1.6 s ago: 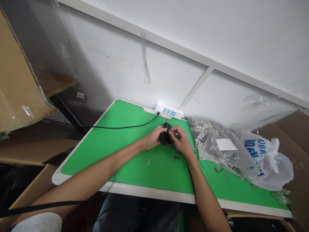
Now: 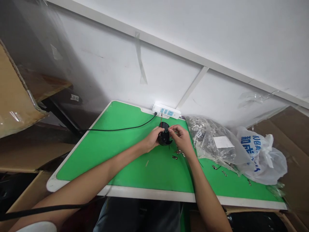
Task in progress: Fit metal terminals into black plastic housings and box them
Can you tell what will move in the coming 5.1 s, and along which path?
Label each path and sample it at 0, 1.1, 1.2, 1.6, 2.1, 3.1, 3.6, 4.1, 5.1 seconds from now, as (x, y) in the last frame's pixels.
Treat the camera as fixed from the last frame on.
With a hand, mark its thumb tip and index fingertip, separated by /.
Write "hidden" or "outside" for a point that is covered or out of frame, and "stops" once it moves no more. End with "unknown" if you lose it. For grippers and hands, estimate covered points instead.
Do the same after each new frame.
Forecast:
black plastic housing: (164, 134) (163, 134) (164, 133) (163, 133) (163, 133) (158, 131) (158, 132) (156, 133) (159, 130)
right hand: (169, 129)/(169, 131) (168, 130)/(167, 133) (167, 130)/(167, 132) (167, 131)/(165, 132) (167, 132)/(165, 132) (158, 138)/(160, 133) (158, 139)/(161, 137) (157, 141)/(158, 138) (168, 134)/(166, 127)

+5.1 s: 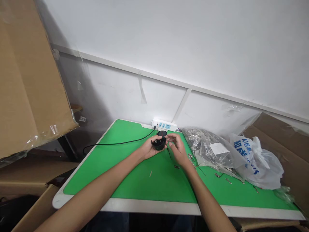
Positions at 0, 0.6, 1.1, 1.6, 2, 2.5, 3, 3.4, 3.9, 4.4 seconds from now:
black plastic housing: (160, 141) (164, 144) (162, 144) (163, 143) (161, 143) (160, 145) (162, 142) (163, 142) (162, 140) (157, 133)
left hand: (162, 138)/(165, 138) (164, 135)/(168, 138) (162, 134)/(163, 137) (165, 139)/(165, 137) (162, 136)/(166, 137) (164, 138)/(166, 140) (166, 139)/(168, 136) (168, 141)/(167, 137) (167, 139)/(164, 136) (162, 132)/(159, 129)
right hand: (168, 143)/(166, 136) (166, 142)/(166, 142) (164, 142)/(165, 144) (168, 140)/(165, 138) (168, 141)/(164, 140) (167, 143)/(162, 143) (170, 140)/(166, 138) (174, 136)/(172, 133) (176, 134)/(174, 131) (172, 141)/(168, 140)

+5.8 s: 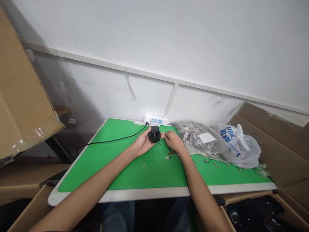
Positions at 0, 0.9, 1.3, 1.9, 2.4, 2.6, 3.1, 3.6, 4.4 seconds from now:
black plastic housing: (154, 134) (161, 139) (162, 144) (153, 138) (152, 139) (150, 139) (149, 144) (150, 146) (151, 147)
left hand: (151, 127)/(159, 129) (161, 145)/(163, 134) (157, 146)/(163, 137) (158, 137)/(158, 133) (160, 137)/(152, 132) (159, 136)/(151, 131) (155, 130)/(153, 133) stops
right hand: (165, 136)/(163, 138) (164, 134)/(165, 128) (164, 137)/(162, 134) (174, 145)/(173, 144) (173, 151)/(173, 151) (173, 145)/(173, 145) (165, 133)/(163, 133) (155, 134)/(154, 134) (158, 134)/(156, 132)

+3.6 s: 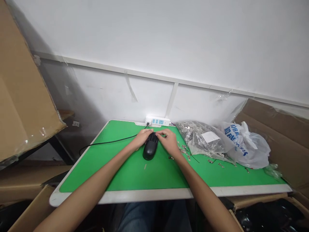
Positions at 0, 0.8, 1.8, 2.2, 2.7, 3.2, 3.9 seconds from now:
left hand: (156, 129)/(153, 134) (157, 130)/(153, 135) (157, 131)/(154, 136) (156, 132)/(155, 136) (158, 133)/(156, 138) (157, 133)/(153, 137) (157, 137)/(150, 141)
right hand: (156, 133)/(154, 134) (159, 133)/(157, 132) (159, 132)/(158, 133) (157, 133)/(157, 135) (157, 133)/(158, 135) (159, 142)/(157, 133) (156, 143)/(153, 142)

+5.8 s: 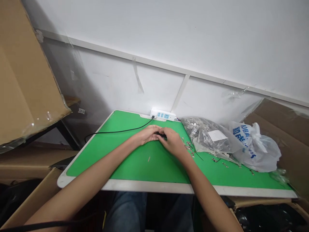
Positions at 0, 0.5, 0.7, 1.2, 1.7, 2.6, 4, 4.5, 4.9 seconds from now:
black plastic housing: (162, 135) (168, 133) (168, 132) (168, 127) (165, 117) (160, 114) (160, 127) (158, 124) (164, 145)
left hand: (163, 131)/(162, 130) (163, 130)/(163, 128) (163, 130)/(162, 127) (161, 128)/(160, 124) (157, 121)/(158, 116) (155, 119)/(156, 115) (158, 125)/(158, 122) (155, 117)/(158, 119) (167, 134)/(168, 136)
right hand: (158, 136)/(158, 134) (158, 136)/(158, 140) (159, 135)/(158, 139) (158, 135)/(156, 136) (188, 119)/(189, 118) (187, 125)/(186, 122) (169, 136)/(169, 135) (170, 131)/(170, 133) (164, 139)/(166, 124)

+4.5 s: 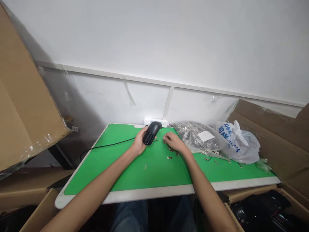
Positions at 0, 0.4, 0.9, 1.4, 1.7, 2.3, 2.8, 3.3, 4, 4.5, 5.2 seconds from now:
black plastic housing: (152, 133) (158, 152) (154, 152) (152, 149) (157, 141) (156, 141) (155, 141) (155, 143) (155, 142) (154, 143) (152, 144)
left hand: (148, 127)/(151, 128) (160, 141)/(162, 143) (155, 137)/(155, 140) (150, 127)/(155, 132) (146, 125)/(148, 125) (146, 135)/(150, 132) stops
right hand: (163, 138)/(164, 140) (158, 146)/(158, 132) (154, 149)/(151, 143) (153, 150)/(151, 141) (159, 142)/(157, 134) (159, 144)/(156, 134) (158, 144)/(155, 134) (158, 144)/(155, 135) (157, 144)/(155, 135) (156, 145)/(153, 135) (154, 147)/(151, 138)

